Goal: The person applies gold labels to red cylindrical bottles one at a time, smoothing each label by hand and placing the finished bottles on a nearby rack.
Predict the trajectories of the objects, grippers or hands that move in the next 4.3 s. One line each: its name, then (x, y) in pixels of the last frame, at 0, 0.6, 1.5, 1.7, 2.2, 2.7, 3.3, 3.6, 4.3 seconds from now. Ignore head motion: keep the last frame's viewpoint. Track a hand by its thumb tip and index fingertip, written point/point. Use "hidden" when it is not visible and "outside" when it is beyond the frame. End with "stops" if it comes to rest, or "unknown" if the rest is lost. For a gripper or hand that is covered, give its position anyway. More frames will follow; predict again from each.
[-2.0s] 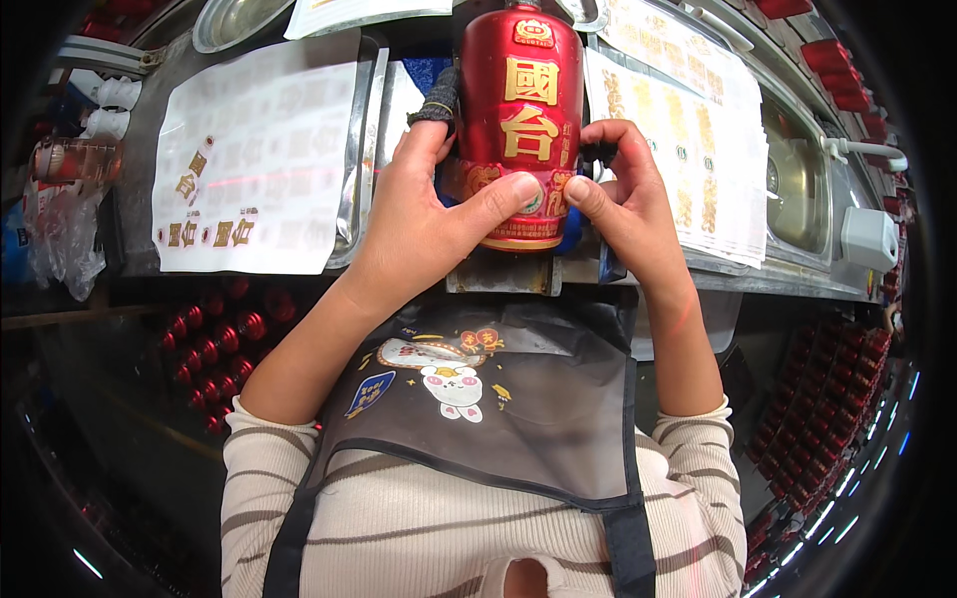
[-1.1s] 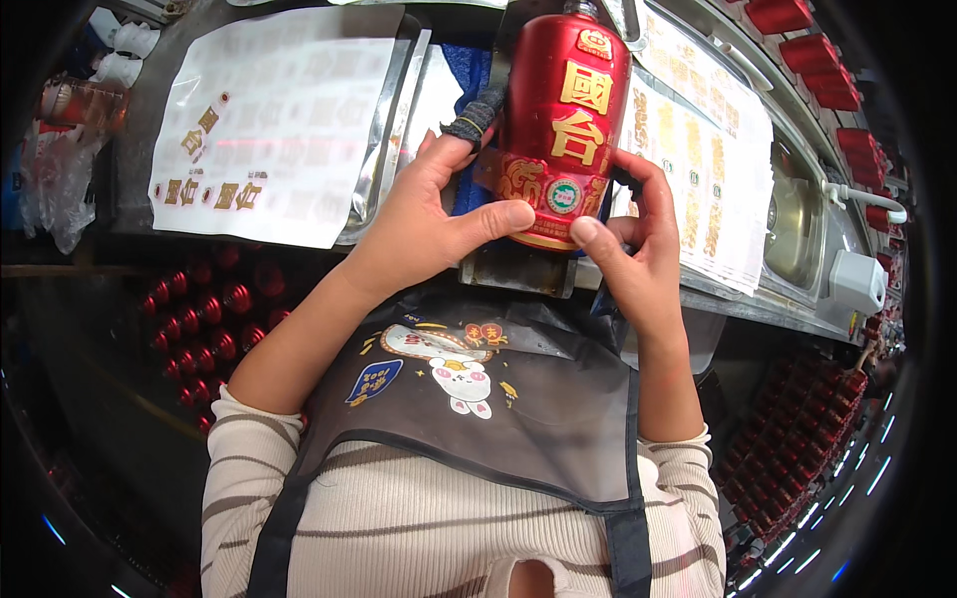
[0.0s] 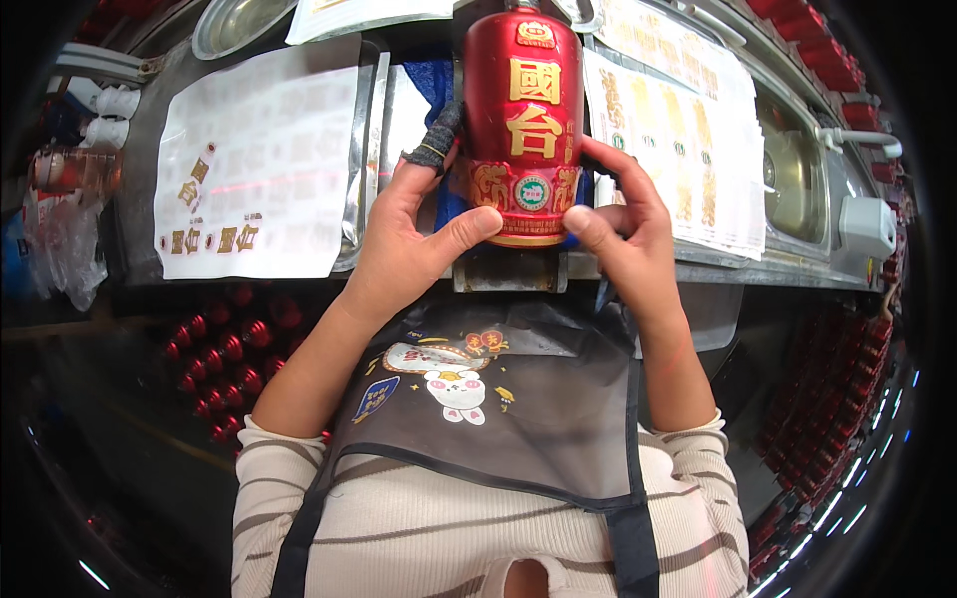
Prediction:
dark blue scraper: (607, 292) (640, 213) (572, 212) (582, 233) (640, 228) (600, 306) (573, 272) (571, 271) (626, 226)
left hand: (501, 216)/(469, 130) (505, 202)/(482, 136) (530, 269)/(508, 203) (505, 286)/(483, 243) (529, 241)/(498, 128) (534, 244)/(496, 118) (514, 185)/(469, 103) (529, 180)/(490, 110) (532, 166)/(497, 114)
right hand: (581, 202)/(592, 148) (615, 192)/(638, 176) (588, 241)/(583, 220) (591, 259)/(569, 241) (632, 215)/(639, 170) (594, 288)/(576, 267) (581, 273)/(561, 196) (573, 267)/(546, 196) (625, 225)/(641, 173)

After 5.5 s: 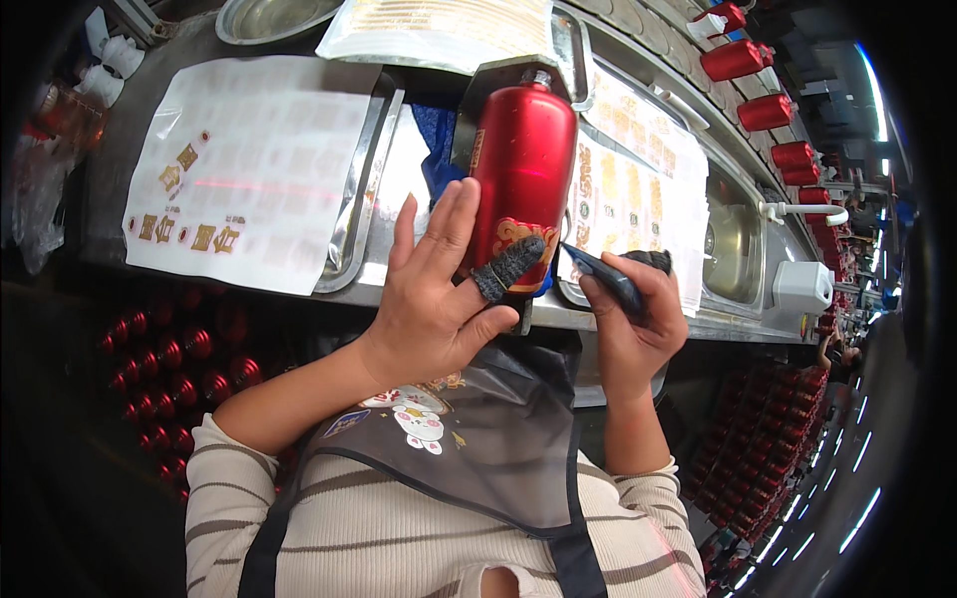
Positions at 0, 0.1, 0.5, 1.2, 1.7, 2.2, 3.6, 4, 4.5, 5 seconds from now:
red bottle with gold labels: (522, 182) (521, 184) (509, 150) (522, 174) (510, 175) (514, 181) (513, 182) (515, 183) (510, 186) (520, 185)
dark blue scraper: (606, 280) (601, 276) (499, 234) (555, 240) (527, 276) (550, 279) (552, 313) (586, 275) (567, 273) (575, 285)
left hand: (509, 303)/(512, 247) (509, 298)/(509, 243) (476, 278)/(467, 204) (522, 285)/(522, 190) (477, 288)/(493, 201) (490, 282)/(499, 191) (518, 264)/(467, 176) (490, 282)/(462, 168) (487, 285)/(463, 189) (497, 284)/(487, 189)
right hand: (580, 285)/(602, 258) (581, 278)/(605, 253) (499, 227)/(509, 199) (554, 244)/(566, 223) (537, 285)/(543, 268) (556, 276)/(570, 254) (546, 232)/(550, 224) (571, 262)/(594, 229) (564, 260)/(592, 247) (582, 256)/(603, 247)

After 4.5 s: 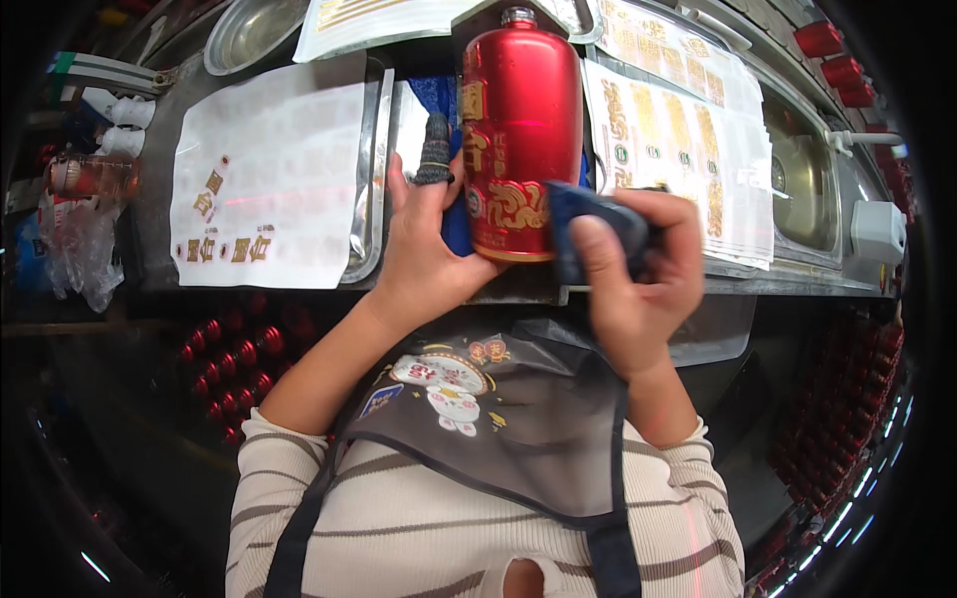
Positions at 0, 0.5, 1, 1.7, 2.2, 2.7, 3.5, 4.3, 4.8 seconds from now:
red bottle with gold labels: (522, 142) (527, 139) (523, 139) (529, 132) (519, 141) (526, 143) (523, 138) (510, 160) (291, 528)
dark blue scraper: (592, 233) (610, 245) (549, 280) (573, 278) (578, 241) (583, 226) (621, 214) hidden hidden
left hand: (518, 253)/(472, 155) (524, 252)/(489, 152) (505, 245)/(525, 201) (501, 239)/(499, 188) (530, 242)/(515, 137) (522, 241)/(497, 130) (478, 218)/(423, 104) (390, 25)/(399, 32) (287, 536)/(290, 544)
right hand: (585, 218)/(619, 199) (613, 210)/(637, 196) (566, 296)/(566, 283) (566, 278)/(574, 270) (575, 244)/(578, 230) (568, 264)/(561, 241) (621, 204)/(638, 193) (557, 289)/(575, 104) (329, 331)/(228, 333)

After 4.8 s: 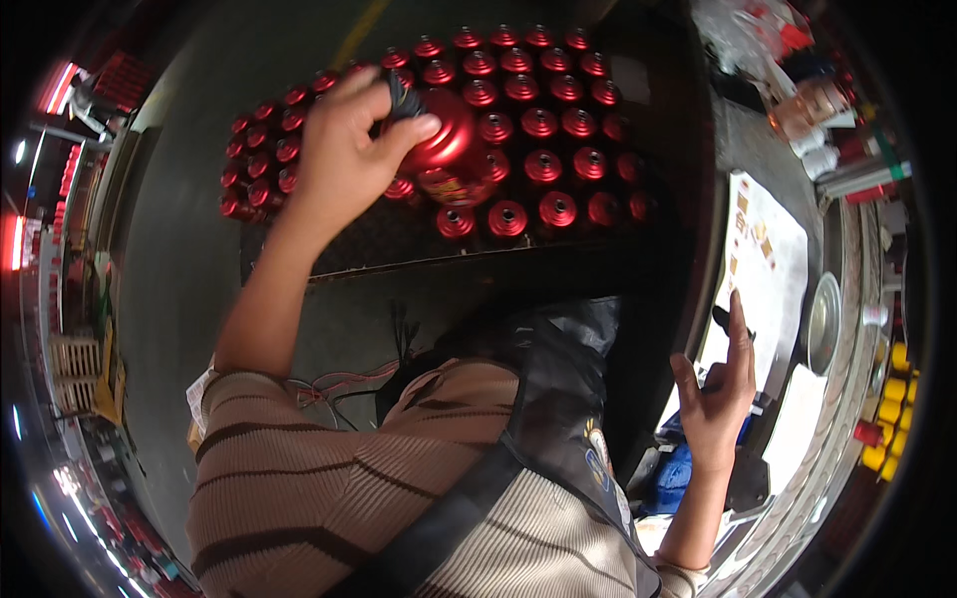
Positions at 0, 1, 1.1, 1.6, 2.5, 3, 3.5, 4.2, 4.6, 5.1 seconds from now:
red bottle with gold labels: (446, 147) (403, 229) (413, 224) hidden hidden hidden hidden hidden hidden hidden
plain red bottle: hidden hidden hidden hidden (898, 345) (898, 345) (898, 345) (869, 442) (868, 467) (865, 466)
left hand: (433, 131)/(409, 123) (407, 232)/(401, 226) (410, 228)/(404, 217) (690, 192)/(700, 177) (877, 366)/(875, 346) (862, 417)/(862, 395) (864, 424)/(867, 397) (865, 425)/(870, 396) (855, 450)/(852, 438) (844, 466)/(847, 441)
right hand: (686, 359)/(740, 295) (695, 412)/(735, 374) (686, 430)/(730, 397) (652, 482)/(700, 467) (642, 530)/(655, 529) (652, 526)/(664, 524) stops

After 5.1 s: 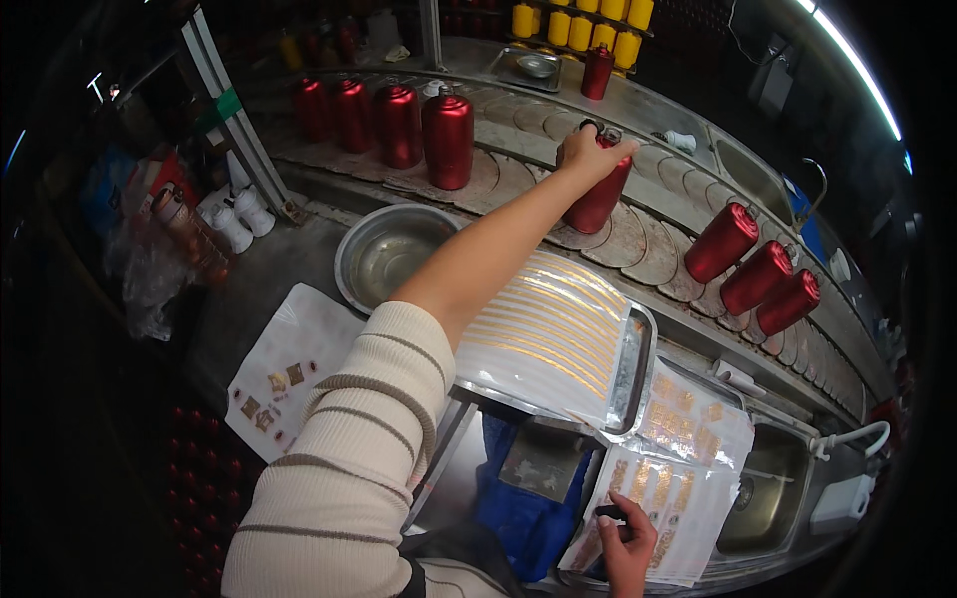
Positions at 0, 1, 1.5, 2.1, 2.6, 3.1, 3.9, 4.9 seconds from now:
plain red bottle: (598, 191) (787, 311) (787, 311) (787, 311) (787, 311) (787, 311) (787, 311) hidden
plain red bottle: (447, 141) (584, 174) (859, 377) stops
plain red bottle: (351, 115) (351, 115) (519, 149) (839, 341) stops
plain red bottle: (311, 109) (311, 109) (311, 109) (518, 148) (579, 166) (844, 354) stops
plain red bottle: hidden (274, 119) (274, 119) (274, 119) (274, 119) (416, 146) (804, 324) (804, 324)
left hand: (628, 150)/(597, 145) (611, 144)/(586, 137) (538, 103)/(514, 107) (540, 93)/(506, 91) (603, 126)/(575, 128) (459, 91)/(431, 90) (534, 92)/(502, 81) (598, 116)/(565, 98)

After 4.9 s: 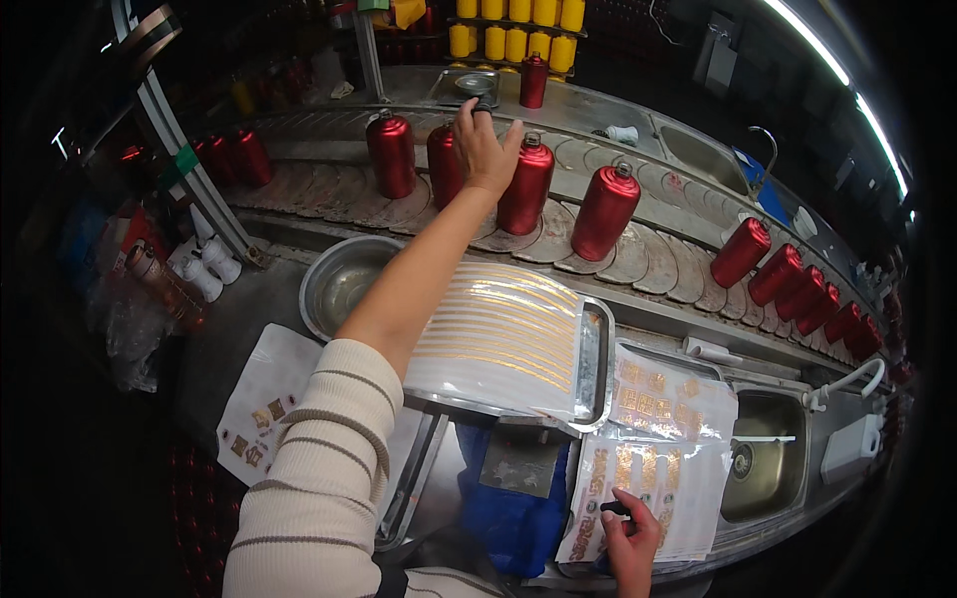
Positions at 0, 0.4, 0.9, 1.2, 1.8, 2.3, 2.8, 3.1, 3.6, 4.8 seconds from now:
dark blue scraper: hidden hidden hidden hidden (609, 557) (610, 561) (611, 566) (591, 548) hidden (664, 240)
plain red bottle: hidden hidden hidden hidden (376, 159) (439, 168) (491, 176) (516, 261) (521, 525) (518, 503)
plain red bottle: hidden hidden hidden hidden (317, 159) (317, 159) (317, 159) (317, 159) (317, 159) (647, 223)
plain red bottle: hidden hidden hidden hidden (262, 175) (262, 175) (262, 175) (262, 175) (262, 175) (614, 213)
plain red bottle: (447, 164) (507, 176) (654, 228) (654, 228) (654, 228) (654, 228) (654, 228) (654, 228) (654, 228) hidden
plain red bottle: (392, 154) (392, 154) (518, 184) (553, 187) (561, 201) (561, 201) (561, 201) (561, 201) (561, 201) hidden
left hand: (520, 126)/(487, 114) (520, 137)/(497, 137) (492, 119)/(454, 108) (532, 135)/(503, 133) (453, 109)/(420, 97) (452, 124)/(433, 128) (493, 127)/(476, 136) (483, 157)/(494, 174) (554, 492)/(541, 467) (631, 169)/(608, 174)
right hand: (607, 517)/(616, 493) (590, 512)/(603, 486) (590, 512)/(599, 487) (587, 511)/(597, 485) (607, 510)/(618, 486) (604, 510)/(615, 487) (613, 519)/(625, 492) (585, 503)/(628, 448) (503, 595)/(577, 516) (638, 192)/(677, 193)

